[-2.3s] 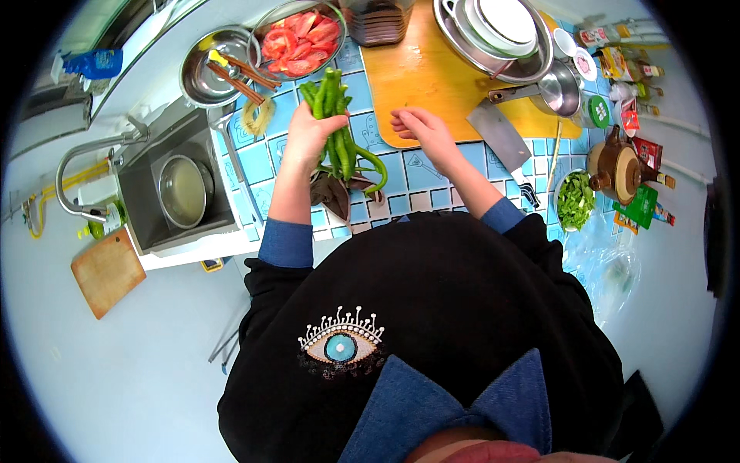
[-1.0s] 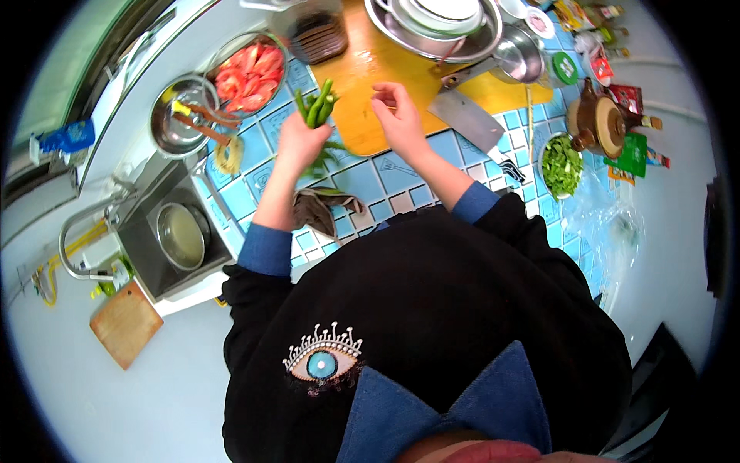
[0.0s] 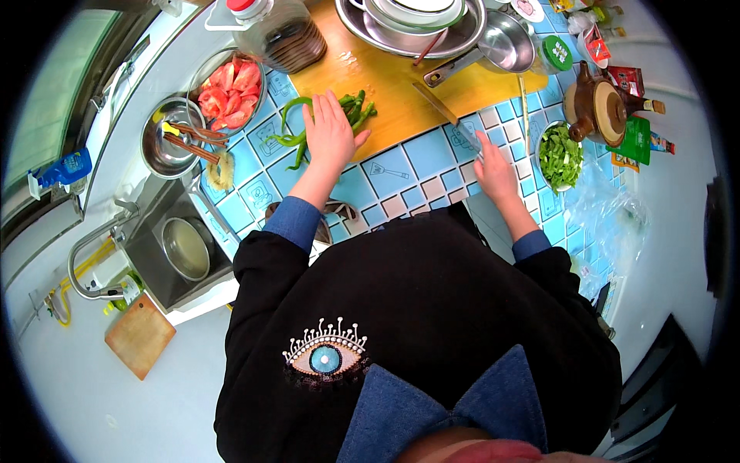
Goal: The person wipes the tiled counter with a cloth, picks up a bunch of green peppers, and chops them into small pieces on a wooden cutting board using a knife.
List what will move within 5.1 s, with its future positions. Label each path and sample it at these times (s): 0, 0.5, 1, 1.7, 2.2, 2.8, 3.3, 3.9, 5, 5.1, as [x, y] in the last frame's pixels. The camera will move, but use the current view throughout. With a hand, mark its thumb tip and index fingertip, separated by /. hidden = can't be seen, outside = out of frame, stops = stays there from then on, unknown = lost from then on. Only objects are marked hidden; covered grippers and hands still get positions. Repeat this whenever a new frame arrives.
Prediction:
bunch of green peppers: [324, 122] [323, 123] [321, 124] [314, 128] stops
steel cleaver: [444, 111] [400, 110] [381, 108] [366, 99] [368, 102] [365, 101] [366, 104] [363, 102] [354, 110] [354, 110]
left hand: [365, 127]/[329, 90] [362, 118]/[328, 87] [361, 117]/[339, 94] [355, 111]/[339, 96] [351, 107]/[344, 103] stops
right hand: [477, 163]/[478, 133] [429, 154]/[427, 135] [415, 154]/[413, 134] [408, 136]/[408, 129] [410, 139]/[410, 134] [404, 140]/[403, 131] [401, 137]/[399, 128] [398, 135]/[395, 126] [399, 147]/[399, 142] [399, 146]/[398, 142]

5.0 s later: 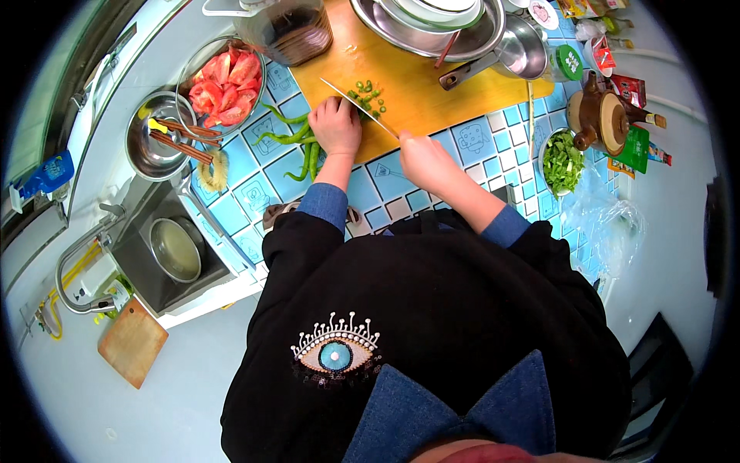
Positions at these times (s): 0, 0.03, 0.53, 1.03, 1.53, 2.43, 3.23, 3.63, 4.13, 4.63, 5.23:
right hand: [409, 150]/[407, 145] [408, 150]/[407, 145] [401, 140]/[398, 130] [402, 147]/[402, 142] [407, 155]/[407, 150] [410, 160]/[412, 158] [403, 157]/[404, 153] [404, 164]/[408, 163] [389, 148]/[390, 142] [402, 167]/[404, 163] [394, 159]/[394, 158]

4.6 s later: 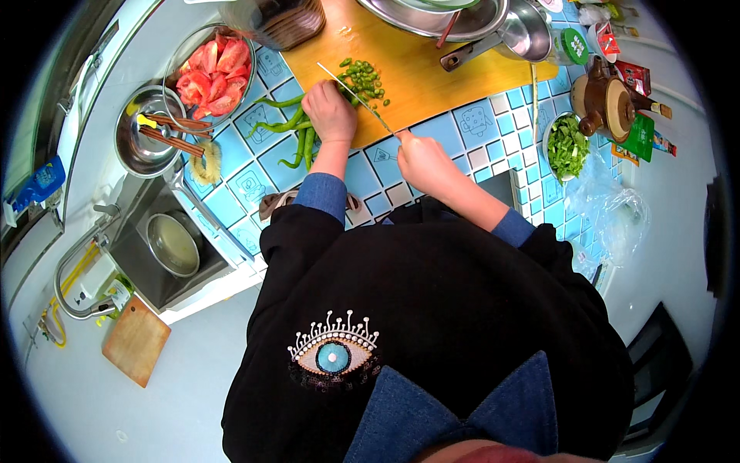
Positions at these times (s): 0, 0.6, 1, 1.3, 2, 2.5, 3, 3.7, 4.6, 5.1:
steel cleaver: [360, 100] [347, 98] [358, 93] [359, 102] [346, 100] [362, 87] [359, 86] [354, 89] [345, 105] [345, 96]
left hand: [336, 93]/[335, 85] [342, 95]/[333, 87] [336, 91]/[331, 82] [338, 89]/[330, 83] [337, 91]/[328, 87] [330, 90]/[326, 79] [337, 129]/[312, 84] [351, 114]/[319, 92] [348, 112]/[332, 105] [349, 109]/[333, 100]
right hand: [402, 151]/[404, 147] [393, 143]/[393, 142] [392, 134]/[392, 130] [400, 151]/[404, 149] [390, 146]/[389, 142] [393, 124]/[397, 125] [391, 125]/[394, 124] [388, 128]/[392, 127] [398, 142]/[399, 141] [387, 122]/[386, 119]

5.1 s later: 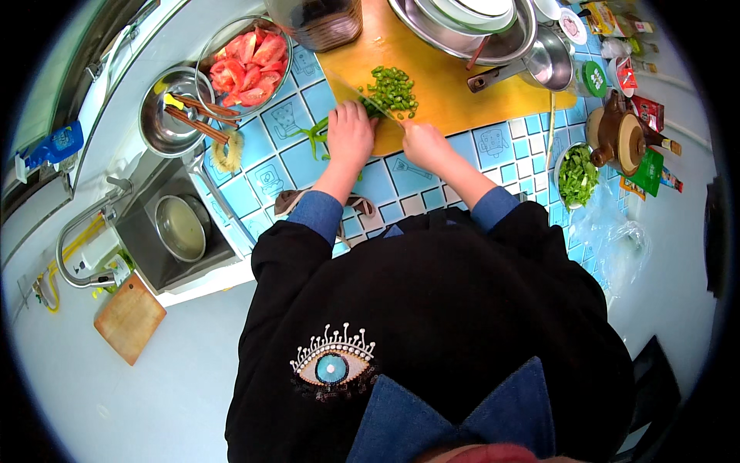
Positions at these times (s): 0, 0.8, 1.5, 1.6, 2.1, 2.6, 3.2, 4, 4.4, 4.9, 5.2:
bunch of green peppers: [335, 127] [334, 125] [333, 124] [334, 126] [333, 125] [339, 125] [341, 125] [343, 128] [353, 115] stops
steel cleaver: [370, 102] [372, 101] [363, 98] [363, 100] [371, 108] [368, 110] [367, 101] [373, 89] [381, 90] [374, 101] [372, 103]
left hand: [373, 115]/[358, 104] [373, 112]/[357, 103] [371, 118]/[355, 107] [373, 115]/[357, 105] [374, 119]/[349, 97] [367, 122]/[339, 103] [367, 123]/[346, 108] [366, 129]/[346, 111] [370, 114]/[359, 100] [379, 111]/[353, 94] [374, 116]/[353, 100]
right hand: [408, 131]/[407, 128] [409, 136]/[410, 135] [405, 137]/[407, 138] [401, 134]/[403, 135] [412, 145]/[415, 146] [409, 148]/[412, 147] [402, 140]/[405, 140] [405, 122]/[408, 119] [416, 127]/[418, 128] [417, 144]/[419, 145] [415, 145]/[415, 146]

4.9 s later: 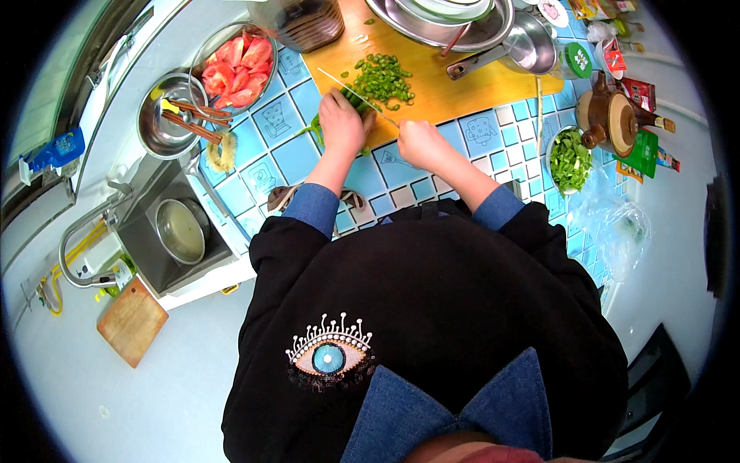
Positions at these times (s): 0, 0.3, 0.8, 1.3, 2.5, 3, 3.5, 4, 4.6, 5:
left hand: [367, 109]/[341, 94] [363, 114]/[342, 99] [363, 109]/[344, 98] [362, 109]/[341, 94] [362, 111]/[343, 95] [363, 122]/[326, 95] [362, 123]/[340, 110] stops
right hand: [404, 138]/[407, 140] [402, 139]/[403, 141] [403, 131]/[404, 132] [398, 127]/[400, 128] [399, 118]/[403, 121] [401, 125]/[403, 125] [410, 139]/[413, 140] [410, 140]/[414, 142] [399, 122]/[403, 125] [412, 141]/[416, 145]

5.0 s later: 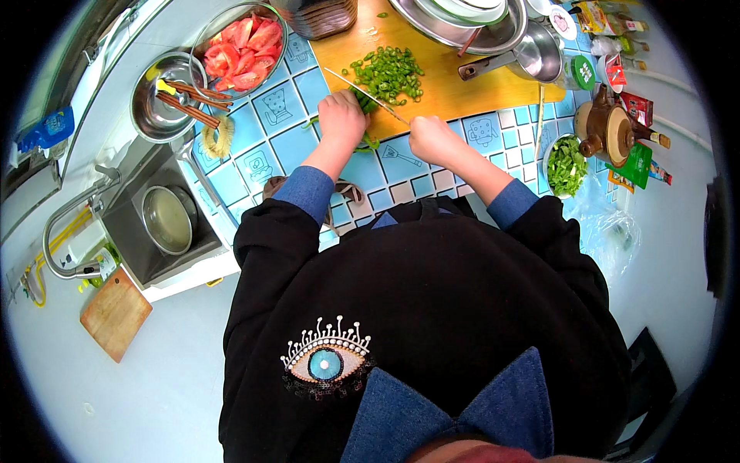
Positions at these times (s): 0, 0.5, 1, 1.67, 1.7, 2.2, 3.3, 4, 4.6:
bunch of green peppers: [351, 112] [352, 114] [350, 115] [350, 112] [350, 112] [350, 114] [354, 104] [357, 101] [357, 97]
right hand: [417, 138]/[420, 141] [402, 121]/[405, 122] [410, 141]/[411, 143] [409, 135]/[413, 136] [411, 139]/[415, 139] [415, 149]/[416, 150] [416, 122]/[417, 123] [413, 137]/[416, 141] [401, 124]/[404, 124]

